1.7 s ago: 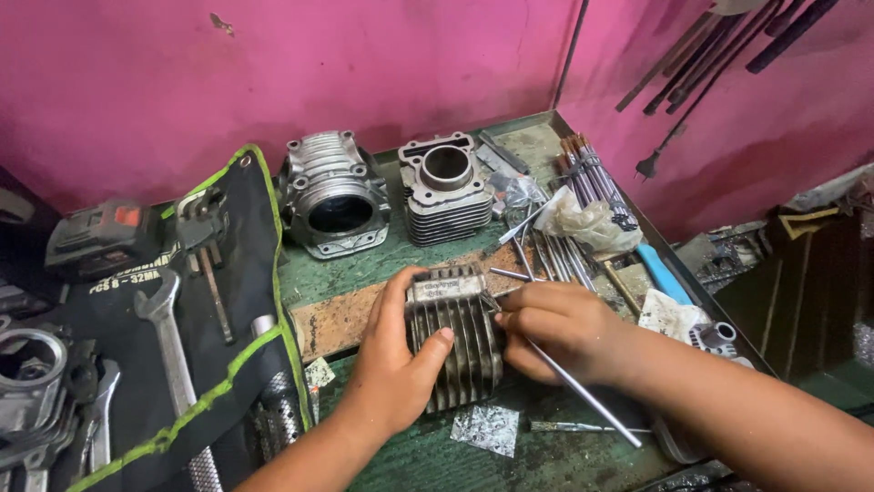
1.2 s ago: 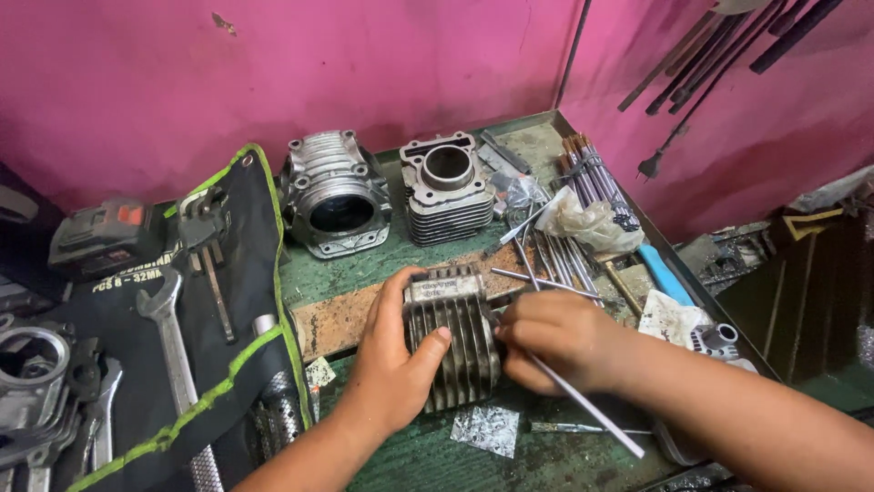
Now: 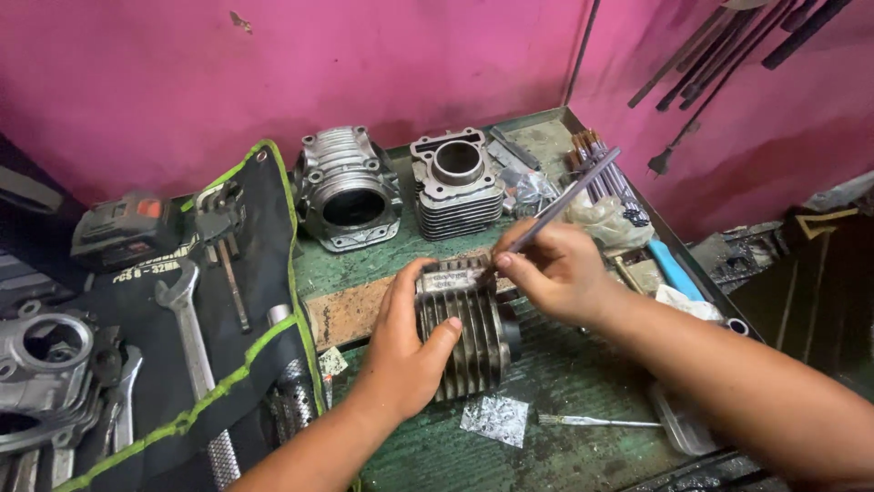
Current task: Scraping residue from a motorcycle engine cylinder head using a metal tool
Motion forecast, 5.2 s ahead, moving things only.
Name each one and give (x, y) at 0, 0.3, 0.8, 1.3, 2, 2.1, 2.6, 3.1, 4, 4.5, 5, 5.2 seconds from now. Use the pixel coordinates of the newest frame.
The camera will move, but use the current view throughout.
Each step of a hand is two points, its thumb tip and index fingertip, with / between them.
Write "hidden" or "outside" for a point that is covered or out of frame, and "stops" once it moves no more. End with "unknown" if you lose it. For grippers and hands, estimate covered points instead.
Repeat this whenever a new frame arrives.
long thin metal scraper: (550, 213) (545, 237) (551, 245) (547, 246) (535, 256) (540, 254) (529, 284) (540, 267) (524, 268) (522, 278) (539, 261) (529, 300)
left hand: (450, 324)/(435, 264) (452, 325)/(435, 259) (450, 326)/(435, 267) (473, 333)/(428, 269) (509, 366)/(416, 277) (508, 364)/(416, 277) (507, 362)/(414, 278) (501, 354)/(418, 278) (493, 352)/(416, 275) (486, 351)/(420, 262) (475, 352)/(435, 247) (465, 349)/(443, 253)
right hand: (499, 258)/(501, 258) (486, 273)/(488, 274) (484, 264)/(490, 261) (477, 269)/(481, 263) (472, 278)/(476, 268) (472, 274)/(473, 264) (456, 300)/(457, 289) (468, 281)/(468, 276) (455, 276)/(452, 270) (449, 290)/(447, 285) (468, 263)/(463, 257) (458, 306)/(457, 300)

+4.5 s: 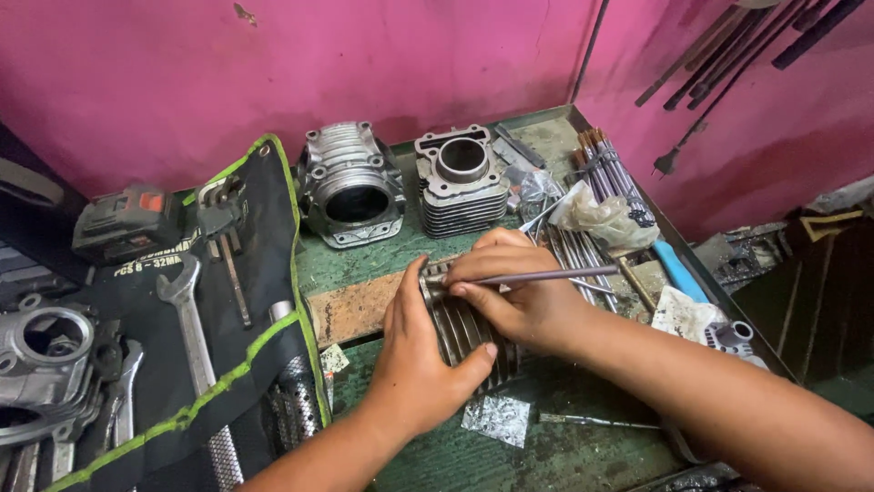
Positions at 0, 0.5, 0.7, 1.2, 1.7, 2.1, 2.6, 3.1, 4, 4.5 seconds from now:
long thin metal scraper: (526, 277) (543, 261) (533, 300) (559, 239) (559, 239) (558, 245) (559, 226) (567, 282) (573, 273) (564, 293)
left hand: (488, 350)/(422, 259) (477, 351)/(437, 244) (467, 348)/(446, 251) (457, 342)/(461, 258) (468, 338)/(465, 259) (481, 338)/(458, 258) (481, 339)/(462, 260) (498, 350)/(454, 259) (495, 374)/(447, 270) (491, 371)/(445, 269)
right hand: (452, 289)/(449, 284) (472, 261)/(466, 255) (461, 304)/(460, 299) (487, 250)/(482, 251) (490, 246)/(480, 246) (483, 267)/(480, 266) (497, 260)/(490, 249) (501, 287)/(485, 274) (510, 267)/(502, 263) (500, 290)/(492, 281)

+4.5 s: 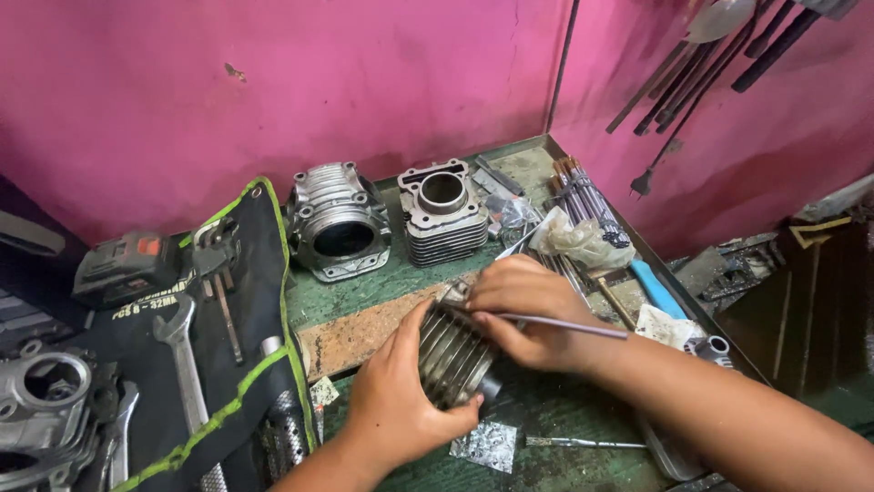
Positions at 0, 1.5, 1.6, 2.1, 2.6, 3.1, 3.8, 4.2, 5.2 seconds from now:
long thin metal scraper: (535, 320) (535, 313) (533, 321) (531, 324) (533, 323) (532, 334) (527, 348) (521, 346) (532, 318)
right hand: (475, 319)/(468, 311) (475, 305)/(471, 299) (472, 312)/(466, 306) (469, 317)/(461, 308) (472, 313)/(467, 308) (468, 324)/(462, 314) (462, 334)/(455, 324) (460, 326)/(455, 318) (472, 304)/(467, 298)

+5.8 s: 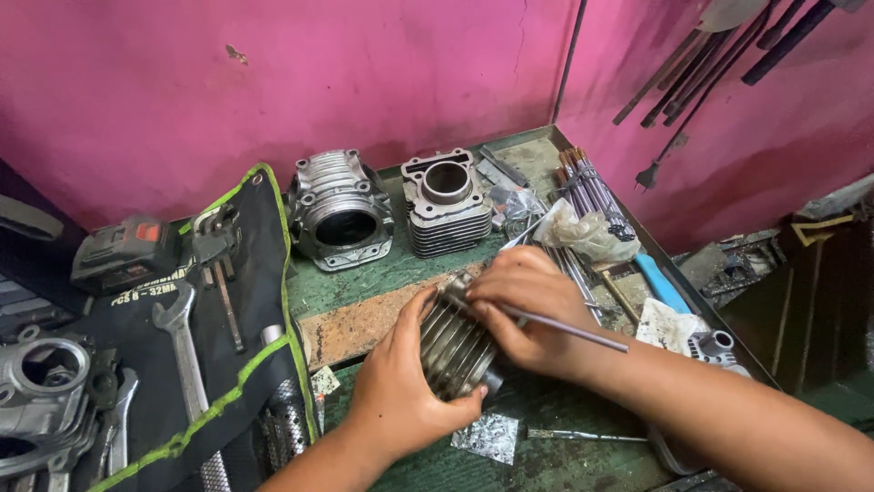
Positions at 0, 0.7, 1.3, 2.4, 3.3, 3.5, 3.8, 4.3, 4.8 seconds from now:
long thin metal scraper: (538, 318) (536, 320) (533, 319) (532, 326) (536, 328) (544, 318) (524, 312) (537, 356) (511, 352)
left hand: (478, 389)/(432, 289) (477, 389)/(432, 288) (481, 390)/(432, 288) (478, 387)/(431, 281) (482, 392)/(427, 285) (506, 407)/(432, 287) (485, 374)/(411, 287) (461, 379)/(424, 295) (474, 378)/(422, 295)
right hand: (475, 304)/(471, 294) (471, 310)/(467, 298) (471, 308)/(467, 300) (467, 311)/(464, 302) (473, 325)/(467, 317) (482, 301)/(475, 288) (473, 303)/(464, 289) (468, 346)/(461, 330) (448, 349)/(452, 340)

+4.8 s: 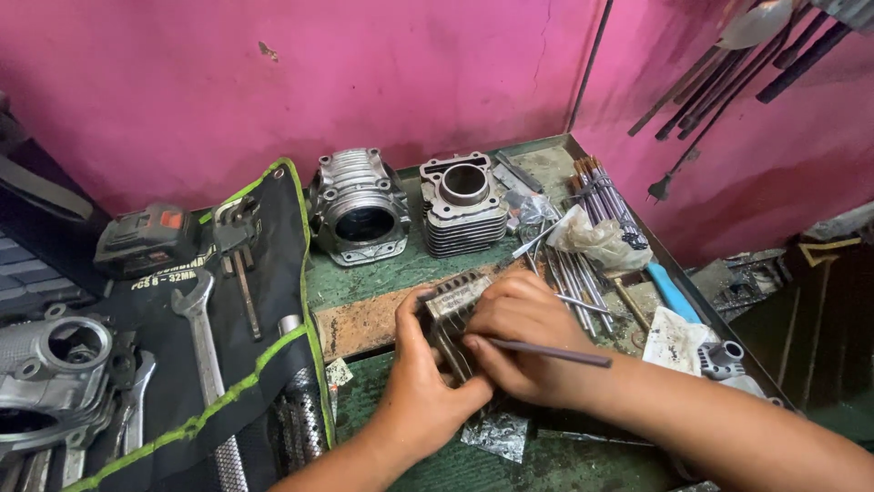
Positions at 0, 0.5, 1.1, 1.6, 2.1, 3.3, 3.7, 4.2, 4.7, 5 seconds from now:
long thin metal scraper: (530, 348) (534, 333) (542, 333) (517, 351) (530, 395) (522, 381) (510, 376) (526, 368) (548, 352) (523, 367)
left hand: (489, 374)/(440, 291) (484, 356)/(440, 290) (443, 335)/(435, 297) (463, 370)/(449, 287) (516, 407)/(447, 283) (495, 421)/(449, 283) (494, 418)/(445, 279) (490, 415)/(446, 280) (493, 418)/(447, 281) (492, 423)/(442, 279)
right hand: (468, 342)/(471, 335) (481, 330)/(476, 325) (480, 332)/(473, 326) (462, 341)/(454, 327) (473, 363)/(463, 347) (475, 346)/(468, 320) (468, 351)/(461, 326) (464, 343)/(463, 336) (475, 320)/(477, 310) (460, 345)/(454, 335)

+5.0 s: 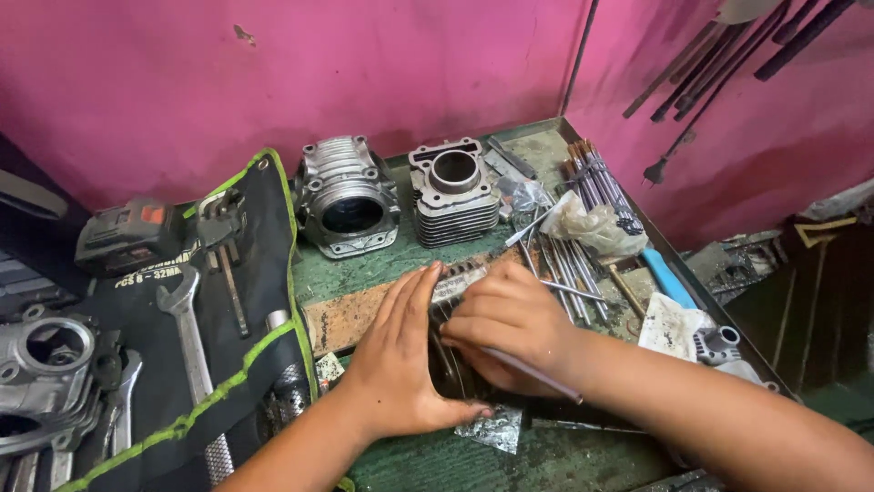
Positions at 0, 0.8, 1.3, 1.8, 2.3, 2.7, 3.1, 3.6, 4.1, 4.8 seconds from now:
dark finned engine cylinder: (467, 331) (468, 330) (469, 331) (473, 327) (460, 324) (451, 315) (443, 308) (443, 307) (443, 302) (423, 287)
long thin metal scraper: (513, 362) (525, 340) (528, 324) (554, 290) (569, 284) (580, 303) (570, 344) (565, 342) (572, 354) (534, 370)
left hand: (485, 416)/(432, 271) (485, 411)/(436, 273) (484, 408)/(437, 274) (491, 401)/(436, 269) (470, 377)/(423, 268) (461, 364)/(413, 265) (450, 357)/(415, 257) (465, 370)/(412, 252) (466, 364)/(406, 253) (442, 336)/(392, 243)
right hand: (449, 341)/(443, 331) (456, 325)/(453, 322) (459, 321)/(460, 310) (501, 283)/(481, 270) (517, 276)/(496, 268) (516, 298)/(504, 296) (495, 330)/(489, 328) (501, 340)/(501, 345) (509, 349)/(502, 353) (476, 350)/(480, 347)

